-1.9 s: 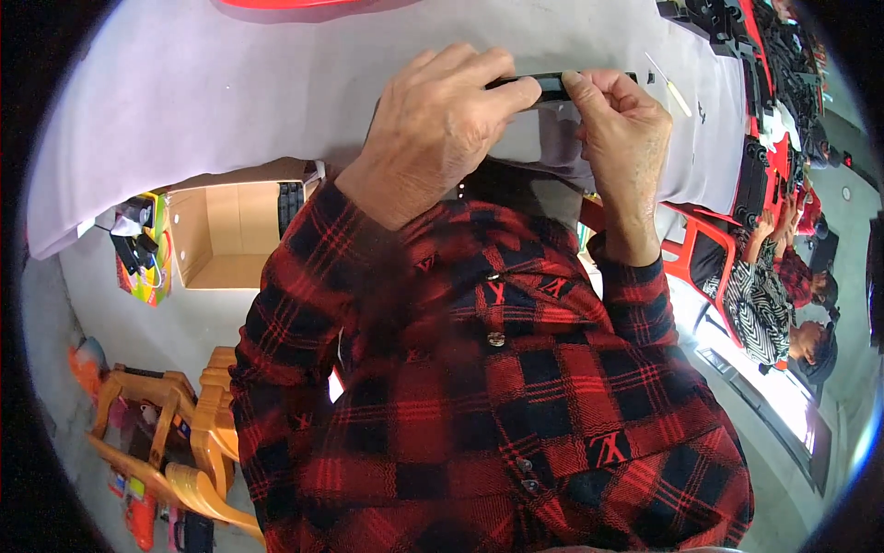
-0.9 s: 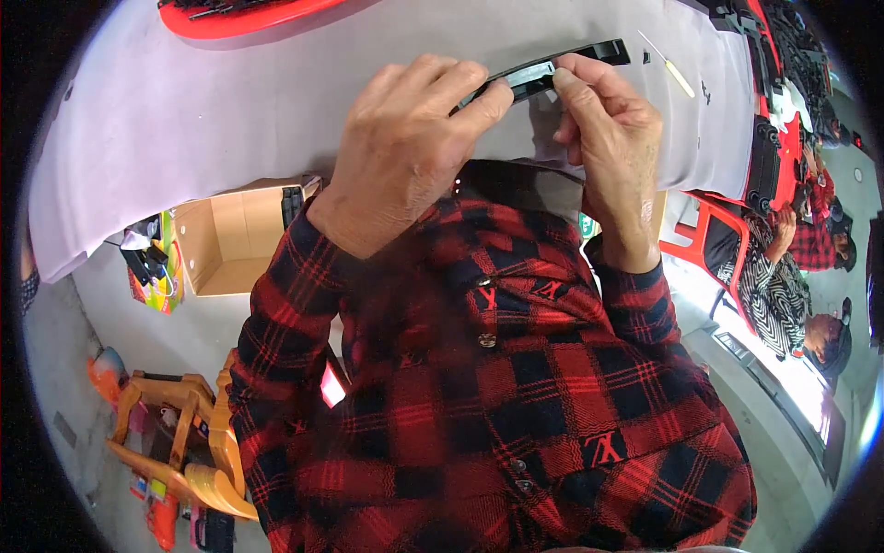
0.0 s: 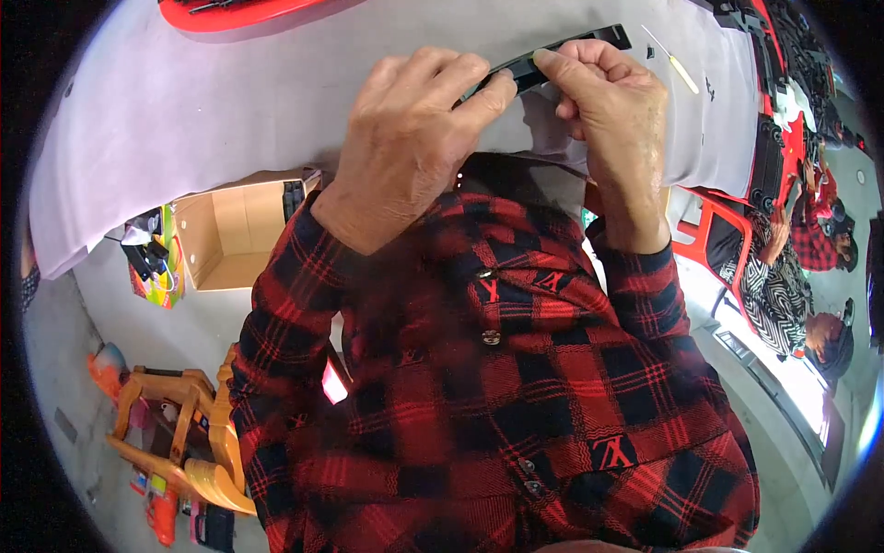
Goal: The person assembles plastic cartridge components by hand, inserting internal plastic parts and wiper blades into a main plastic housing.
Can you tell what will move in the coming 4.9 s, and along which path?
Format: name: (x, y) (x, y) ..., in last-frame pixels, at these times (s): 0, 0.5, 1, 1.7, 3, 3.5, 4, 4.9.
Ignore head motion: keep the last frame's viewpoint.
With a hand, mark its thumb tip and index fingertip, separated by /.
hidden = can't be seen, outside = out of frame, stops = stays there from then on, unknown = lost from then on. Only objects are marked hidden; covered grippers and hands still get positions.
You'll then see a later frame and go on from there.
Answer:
long black plastic cartridge housing: (519, 72) (506, 77) (513, 78) (515, 78) (505, 79) (505, 76) (497, 73) (487, 61)
left hand: (475, 116)/(504, 79) (473, 119)/(475, 94) (474, 117)/(480, 95) (472, 121)/(478, 95) (459, 119)/(465, 99) (462, 115)/(488, 82) (457, 114)/(482, 88) (454, 107)/(476, 82)
right hand: (541, 51)/(549, 65) (549, 50)/(553, 63) (569, 54)/(566, 60) (564, 58)/(561, 63) (555, 57)/(552, 66) (532, 58)/(544, 65) (524, 56)/(536, 62) (493, 53)/(527, 54)

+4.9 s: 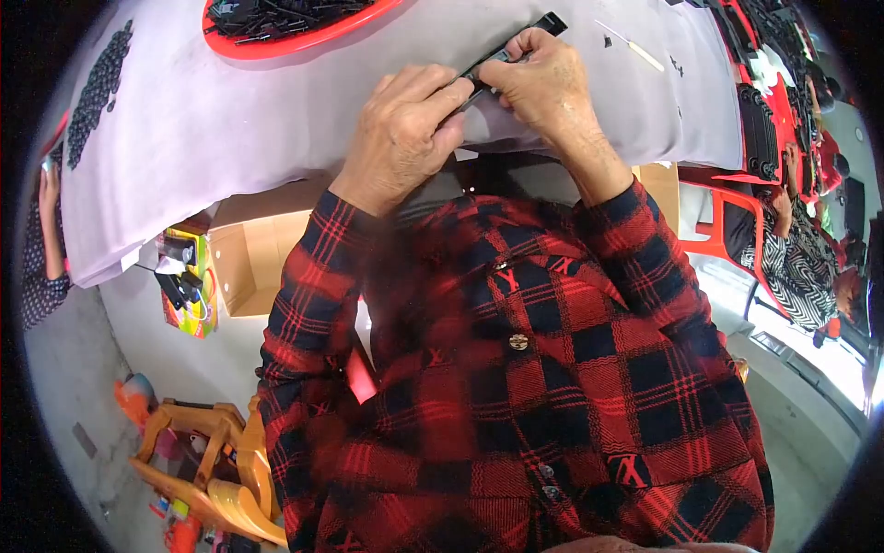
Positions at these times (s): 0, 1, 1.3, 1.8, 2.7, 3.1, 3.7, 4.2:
long black plastic cartridge housing: (475, 76) (474, 76) (470, 74) (474, 70) (490, 67) (490, 78) stops
left hand: (453, 115)/(466, 91) (456, 114)/(466, 90) (454, 114)/(469, 85) (454, 119)/(476, 85) (473, 116)/(485, 79) (459, 108)/(479, 87) stops
right hand: (480, 70)/(509, 68) (483, 65)/(506, 61) (480, 65)/(503, 58) (485, 69)/(501, 58) (548, 41)/(543, 23) (532, 51)/(530, 44) (547, 75)/(544, 58) (529, 92)/(516, 88)

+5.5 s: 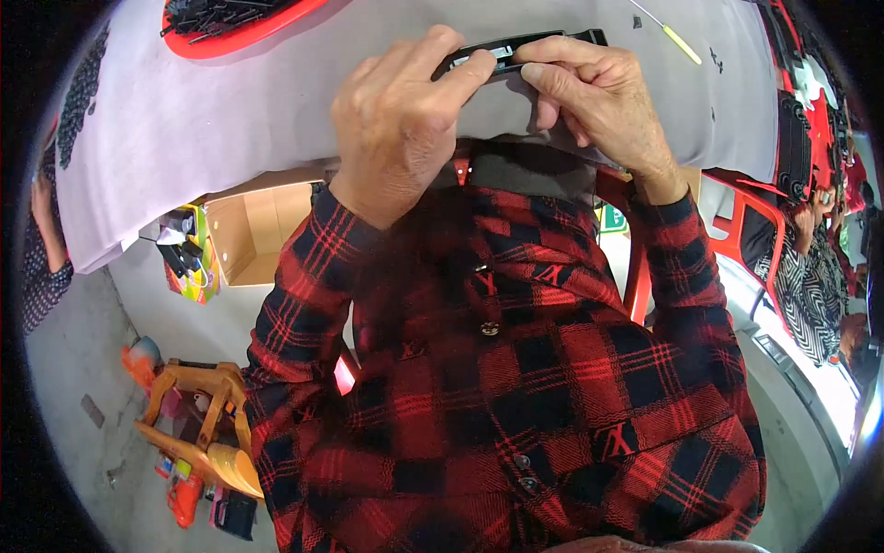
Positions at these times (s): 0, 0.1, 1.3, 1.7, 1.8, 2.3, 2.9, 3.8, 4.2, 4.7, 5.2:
long black plastic cartridge housing: (495, 55) (494, 55) (499, 55) (483, 54) (482, 54) (476, 55) (480, 45) (478, 45) (505, 51) (505, 55) (496, 53)
left hand: (450, 82)/(478, 63) (452, 82)/(480, 62) (463, 81)/(486, 64) (470, 84)/(494, 65) (471, 84)/(494, 64) (469, 78)/(502, 53) (471, 77)/(499, 52) (470, 74)/(497, 53) (473, 78)/(500, 55) (467, 81)/(491, 60) (477, 80)/(498, 56)
right hand: (529, 68)/(509, 66) (529, 68)/(508, 66) (549, 37)/(544, 29) (534, 42)/(533, 32) (532, 42)/(532, 32) (520, 37)/(529, 41) (502, 34)/(516, 40) (509, 28)/(521, 32) (587, 50)/(575, 39) (565, 26)/(561, 18) (545, 47)/(537, 49)

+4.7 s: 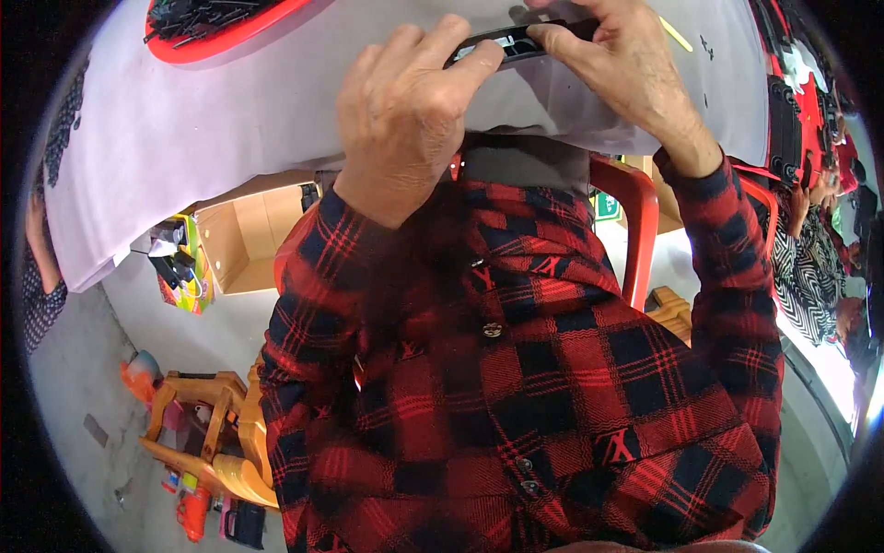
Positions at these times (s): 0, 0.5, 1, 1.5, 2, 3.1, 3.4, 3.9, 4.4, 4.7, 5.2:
long black plastic cartridge housing: (497, 47) (488, 45) (476, 48) (481, 46) (476, 49) (475, 59) (477, 59) (476, 60) (474, 62) (472, 56) (472, 52)
left hand: (460, 74)/(484, 53) (470, 72)/(490, 48) (465, 76)/(488, 50) (463, 77)/(491, 47) (464, 80)/(490, 56) (449, 87)/(495, 61) (452, 86)/(493, 63) (451, 89)/(494, 61) (449, 92)/(494, 62) (447, 87)/(491, 60) (446, 77)/(469, 44)
right hand: (556, 17)/(552, 8) (537, 37)/(530, 40) (531, 39)/(527, 42) (527, 35)/(521, 37) (521, 34)/(520, 36) (510, 50)/(520, 40) (513, 47)/(515, 41) (518, 49)/(515, 43) (511, 51)/(517, 47) (503, 44)/(509, 43) (509, 37)/(511, 39)

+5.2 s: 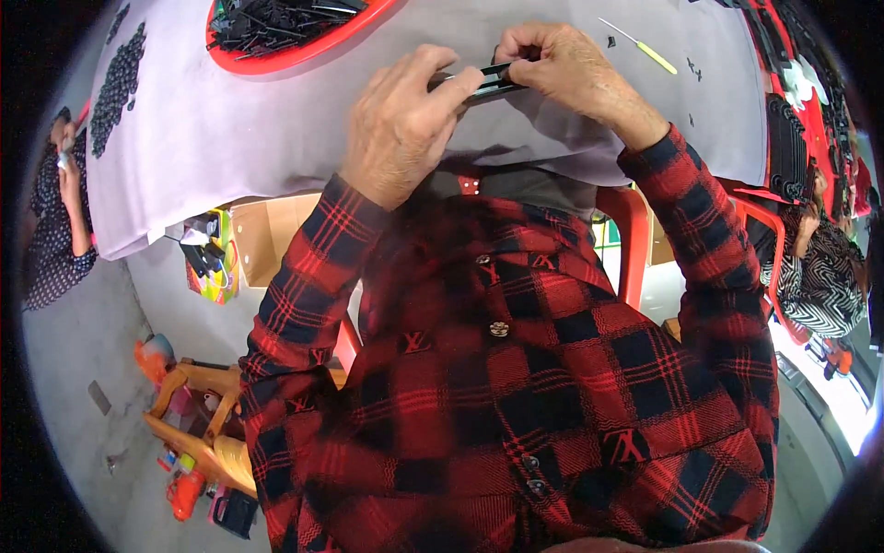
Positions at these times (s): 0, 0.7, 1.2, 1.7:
long black plastic cartridge housing: (479, 84) (451, 95) stops
left hand: (456, 105)/(473, 78) (443, 114)/(437, 76) (448, 118)/(440, 85) (448, 112)/(440, 78)
right hand: (512, 71)/(515, 73) (489, 76)/(493, 64) (488, 84)/(496, 75) (486, 81)/(493, 76)

